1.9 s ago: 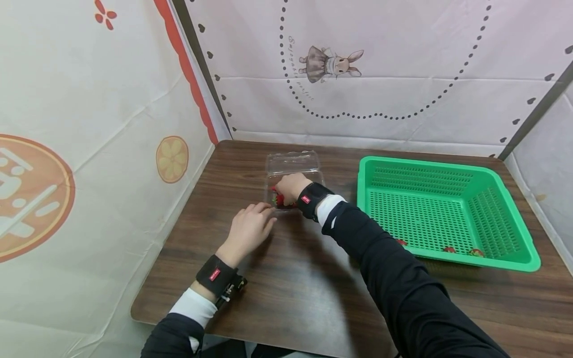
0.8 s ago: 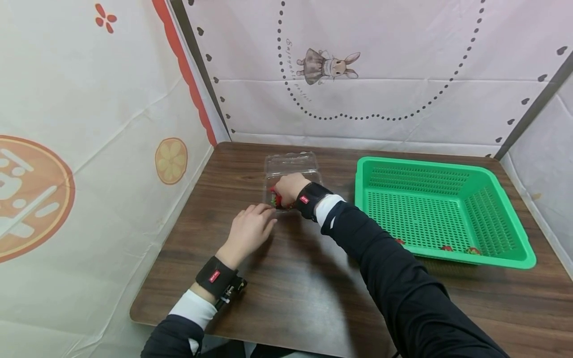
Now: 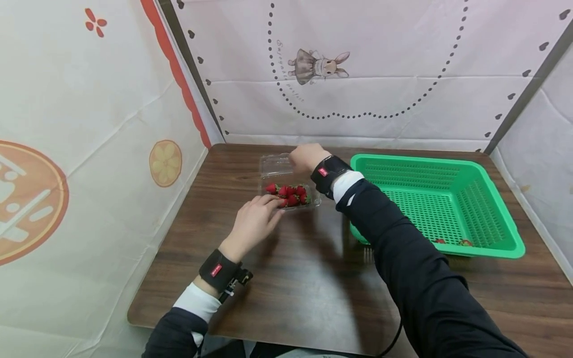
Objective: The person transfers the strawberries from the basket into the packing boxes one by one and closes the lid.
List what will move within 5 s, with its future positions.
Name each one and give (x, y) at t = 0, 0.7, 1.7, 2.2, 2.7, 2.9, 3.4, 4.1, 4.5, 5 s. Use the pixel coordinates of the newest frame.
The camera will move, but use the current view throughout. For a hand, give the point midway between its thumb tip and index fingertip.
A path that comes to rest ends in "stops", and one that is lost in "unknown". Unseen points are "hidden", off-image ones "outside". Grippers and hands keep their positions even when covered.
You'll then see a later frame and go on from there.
red strawberry: (440, 241) (440, 241) (440, 241) (440, 241) (444, 240) (446, 240) (445, 239) (430, 208) (422, 192) (378, 166)
left hand: (273, 206) (310, 203) (340, 221) (342, 224) (344, 225) (343, 226) (343, 225) (335, 222) (307, 214) (281, 205)
right hand: (285, 169) (340, 159) (415, 216) (407, 236) (423, 237) stops

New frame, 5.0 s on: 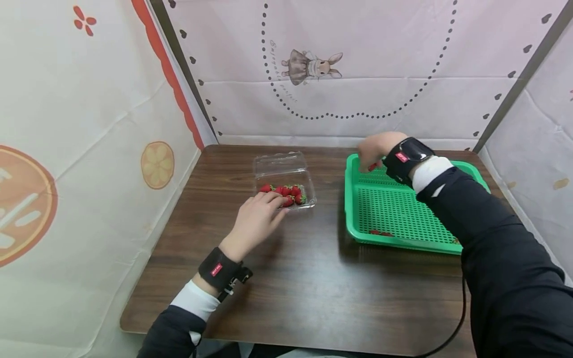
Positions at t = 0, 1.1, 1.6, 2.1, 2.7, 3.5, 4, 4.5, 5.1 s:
red strawberry: (372, 166) hidden (281, 192) stops
left hand: (277, 206) (253, 211) stops
right hand: (355, 169) (283, 181) (279, 192) (279, 193) (286, 183) (367, 191) (392, 226) (443, 239) (445, 244)

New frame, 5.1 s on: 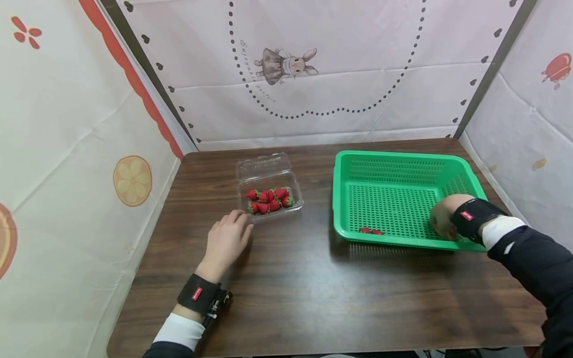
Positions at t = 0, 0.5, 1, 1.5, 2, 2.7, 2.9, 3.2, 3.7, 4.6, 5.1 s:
red strawberry: hidden (451, 234) (443, 230) hidden hidden hidden (251, 192) stops
right hand: (431, 237) (428, 237) (424, 231) (390, 185) (317, 164) (246, 188) (241, 194) (239, 198) (237, 199) (298, 156) (353, 173)

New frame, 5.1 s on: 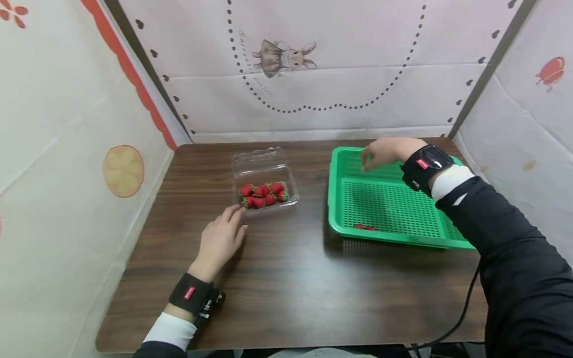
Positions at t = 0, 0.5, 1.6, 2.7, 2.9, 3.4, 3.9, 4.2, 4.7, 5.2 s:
red strawberry: (370, 228) (370, 228) (370, 226) (357, 156) (342, 151) (297, 154) (270, 161) (259, 172) (255, 184) (258, 183)
right hand: (349, 169) (360, 214) (353, 229) (345, 165) (330, 159) (288, 158) (259, 167) (246, 176) (245, 187) (247, 182)

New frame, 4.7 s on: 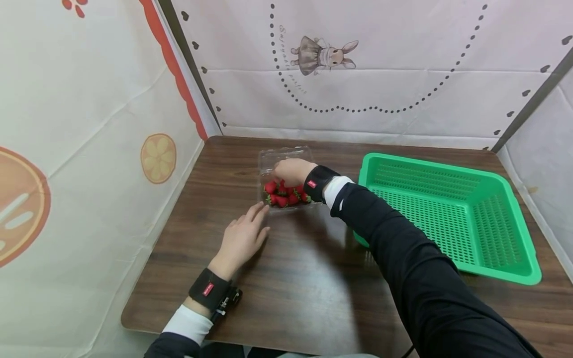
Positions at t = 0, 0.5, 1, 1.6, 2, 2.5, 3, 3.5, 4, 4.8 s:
red strawberry: (391, 238) (391, 238) (391, 238) (391, 238) (391, 238) (391, 238) (391, 238) (382, 231) (394, 216) (373, 180)
left hand: (258, 217) (259, 215) (278, 208) (339, 215) (354, 223) (360, 231) (361, 231) (361, 230) (362, 228) (344, 209)
right hand: (272, 184) (274, 179) (304, 166) (382, 190) (417, 237) (426, 250) (377, 236) (369, 234) (380, 216) (361, 182)

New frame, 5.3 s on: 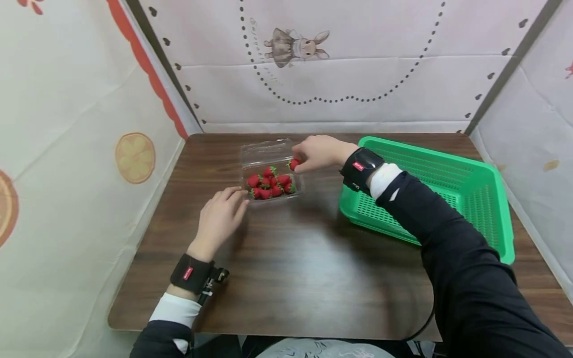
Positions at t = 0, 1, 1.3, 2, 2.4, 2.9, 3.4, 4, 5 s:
red strawberry: (295, 164) (278, 172) stops
left hand: (239, 196) (229, 206) (231, 205) (229, 194) (221, 170) (218, 158) (223, 153) (230, 152) (220, 134)
right hand: (288, 167) (269, 174) (269, 171) (272, 154) (281, 138) (282, 145) (281, 145) (278, 148) (279, 128)

